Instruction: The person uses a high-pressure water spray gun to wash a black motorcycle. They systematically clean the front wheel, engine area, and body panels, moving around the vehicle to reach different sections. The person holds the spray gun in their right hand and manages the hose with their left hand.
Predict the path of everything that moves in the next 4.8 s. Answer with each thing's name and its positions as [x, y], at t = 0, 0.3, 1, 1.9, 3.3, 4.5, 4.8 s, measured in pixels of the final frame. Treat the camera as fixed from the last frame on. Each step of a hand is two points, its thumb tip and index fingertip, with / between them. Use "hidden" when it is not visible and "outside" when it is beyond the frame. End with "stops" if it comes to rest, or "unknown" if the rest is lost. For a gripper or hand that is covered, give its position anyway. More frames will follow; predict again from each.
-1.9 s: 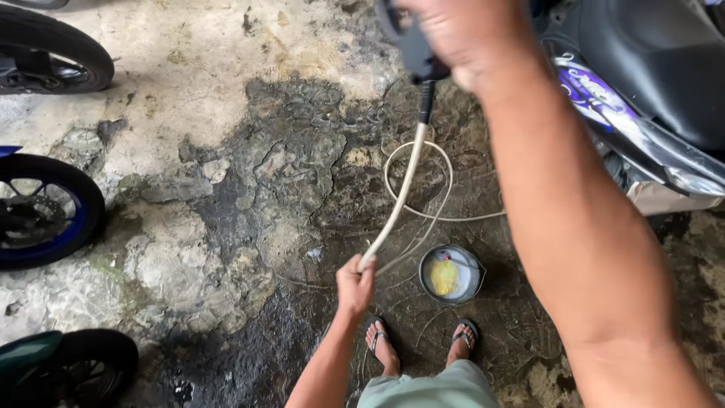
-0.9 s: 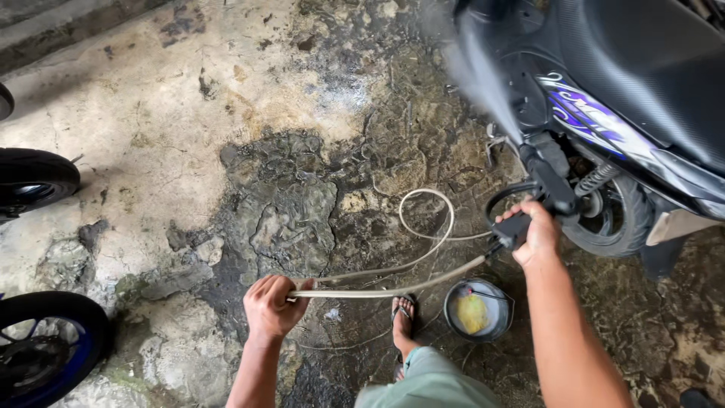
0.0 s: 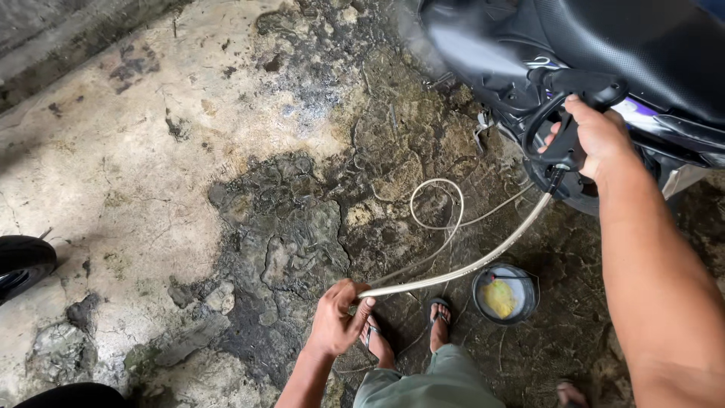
black pressure spray gun: [572, 113] [577, 108] [575, 105] [526, 130] [518, 102] [513, 93] [482, 84]
translucent white hose: [464, 271] [477, 264] [491, 252] [420, 238] [409, 228] [397, 230] [367, 218]
left hand: [372, 299]/[370, 295] [386, 294]/[384, 291] [407, 288]/[400, 287] [331, 239]/[340, 235] [336, 203]/[346, 191] [327, 200]/[332, 192] [291, 182]/[297, 173]
right hand: [566, 96]/[564, 111] [573, 88]/[569, 104] [576, 85]/[571, 101] [519, 130]/[519, 137] [504, 107]/[504, 116] [497, 98]/[496, 108] [465, 87]/[471, 97]

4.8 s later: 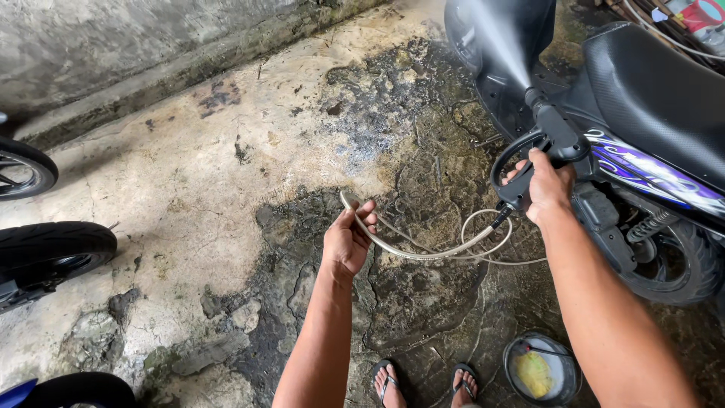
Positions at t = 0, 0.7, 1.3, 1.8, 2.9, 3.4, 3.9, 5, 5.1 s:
black pressure spray gun: [546, 147] [472, 54] [446, 2] outside outside outside outside stops
translucent white hose: [417, 256] [382, 179] [385, 121] [362, 86] [363, 69] [367, 51] [350, 38] [344, 50] [346, 41]
left hand: [351, 211]/[357, 204] [334, 173]/[342, 168] [347, 124]/[356, 124] [343, 105]/[349, 104] [345, 89]/[344, 93] [349, 80]/[353, 84] [338, 54]/[343, 55] [343, 69]/[342, 77] [341, 56]/[343, 60]
right hand: [529, 148]/[534, 158] [460, 52]/[456, 66] [435, 8]/[440, 19] outside outside/[414, 4] outside outside outside outside

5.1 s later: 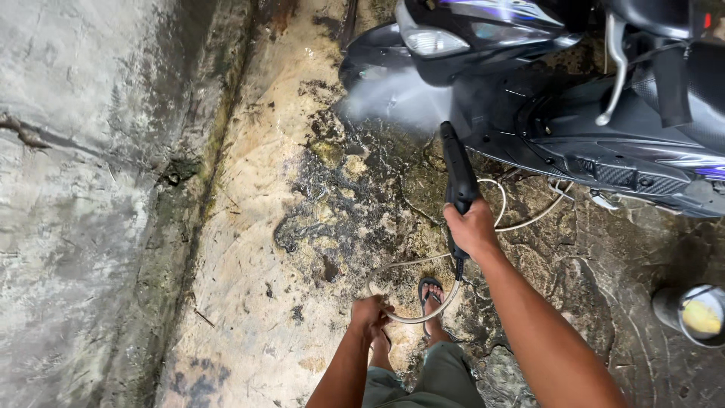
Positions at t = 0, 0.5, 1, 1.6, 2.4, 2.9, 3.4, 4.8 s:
black pressure spray gun: [459, 181] [473, 154] [483, 169] [485, 173] [513, 176] [517, 203] [477, 217] [421, 196]
translucent white hose: [425, 318] [484, 293] [545, 306] [596, 200] [523, 317] [487, 333] [400, 330] [318, 243]
black motorcycle with purple decals: [578, 113] [578, 113] [578, 113] [577, 90] [543, 98] stops
left hand: [378, 297]/[386, 300] [435, 300]/[437, 303] [498, 256]/[464, 250] [646, 100]/[600, 67] [442, 309]/[447, 323] [413, 321]/[417, 316] [337, 300]/[339, 294] [266, 204]/[272, 201]
right hand: [447, 210]/[452, 204] [472, 182]/[475, 185] [491, 198]/[487, 195] [491, 211]/[490, 201] [510, 198]/[509, 203] [507, 217]/[511, 221] [466, 229]/[471, 229] [413, 201]/[416, 201]

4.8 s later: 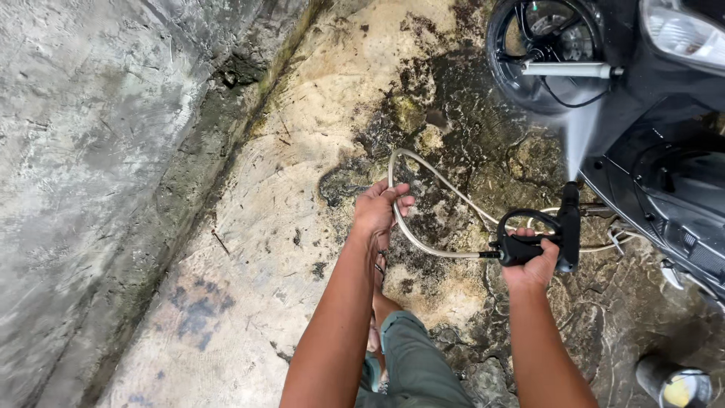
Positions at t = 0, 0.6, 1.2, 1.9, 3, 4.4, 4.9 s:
black pressure spray gun: [552, 235] [533, 223] [506, 221] [505, 214] [546, 230] [506, 160] [495, 129]
translucent white hose: [421, 246] [369, 235] [362, 207] [358, 230] [395, 234] [387, 102] [397, 64]
left hand: [393, 191]/[392, 184] [343, 184]/[350, 178] [342, 145]/[349, 142] [331, 181]/[336, 177] [371, 187]/[372, 181] [390, 54]/[395, 55] [395, 28]/[402, 26]
right hand: [540, 236]/[541, 235] [511, 224]/[514, 223] [492, 220]/[499, 217] [484, 217]/[491, 213] [525, 227]/[529, 228] [487, 154]/[488, 156] [483, 119]/[483, 132]

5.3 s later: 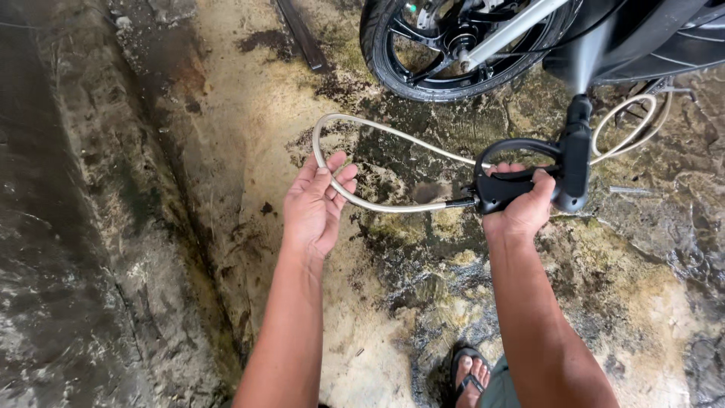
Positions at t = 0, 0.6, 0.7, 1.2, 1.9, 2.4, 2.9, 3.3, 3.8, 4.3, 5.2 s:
black pressure spray gun: [555, 168] [565, 168] [561, 169] [561, 170] [560, 168] [574, 168] [582, 159] [582, 157] [572, 163] [594, 183] [564, 190]
translucent white hose: [368, 205] [365, 205] [362, 210] [354, 220] [388, 222] [400, 228] [396, 226] [380, 219] [375, 225] [381, 255] [358, 310]
left hand: [326, 172]/[327, 153] [322, 176]/[322, 156] [319, 180]/[319, 161] [315, 198]/[314, 178] [352, 203]/[341, 182] [369, 212]/[354, 191] [362, 210]/[349, 193] [345, 202]/[336, 184] [333, 203]/[329, 186] [343, 228]/[343, 210] [326, 270]/[329, 252]
right hand: [537, 173]/[538, 169] [537, 174]/[541, 170] [534, 175]/[540, 170] [528, 178]/[534, 171] [546, 175]/[545, 172] [557, 172]/[555, 172] [560, 165]/[573, 172] [557, 163]/[566, 168] [544, 172]/[544, 174] [557, 187]/[545, 196] [537, 194]/[531, 201]

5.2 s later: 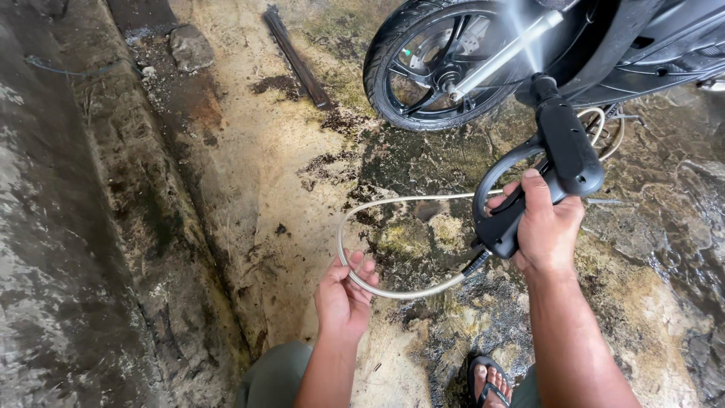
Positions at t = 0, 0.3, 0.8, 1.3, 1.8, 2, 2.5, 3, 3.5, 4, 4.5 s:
black pressure spray gun: [551, 164] [582, 150] [596, 121] [514, 139] [467, 186] [481, 193] [493, 190] [446, 119] [377, 132] [422, 135] [378, 182]
translucent white hose: [385, 294] [410, 308] [453, 326] [422, 324] [417, 348] [417, 347] [427, 361] [444, 333] [440, 326] [444, 328] [442, 337]
left hand: [349, 267]/[350, 252] [377, 284]/[376, 269] [427, 310]/[418, 290] [381, 289]/[388, 278] [376, 301]/[391, 296] [379, 303]/[392, 297] [388, 303]/[401, 293] [406, 284]/[419, 277] [414, 289]/[424, 284] [409, 288]/[418, 279] [412, 298]/[417, 291]
right hand: [530, 169]/[526, 177] [565, 159]/[565, 149] [576, 135]/[571, 155] [496, 167]/[494, 180] [452, 206]/[453, 202] [468, 211]/[468, 206] [481, 206]/[480, 214] [424, 146]/[437, 116] [379, 182]/[396, 157] [418, 182]/[432, 150] [383, 221]/[394, 195]

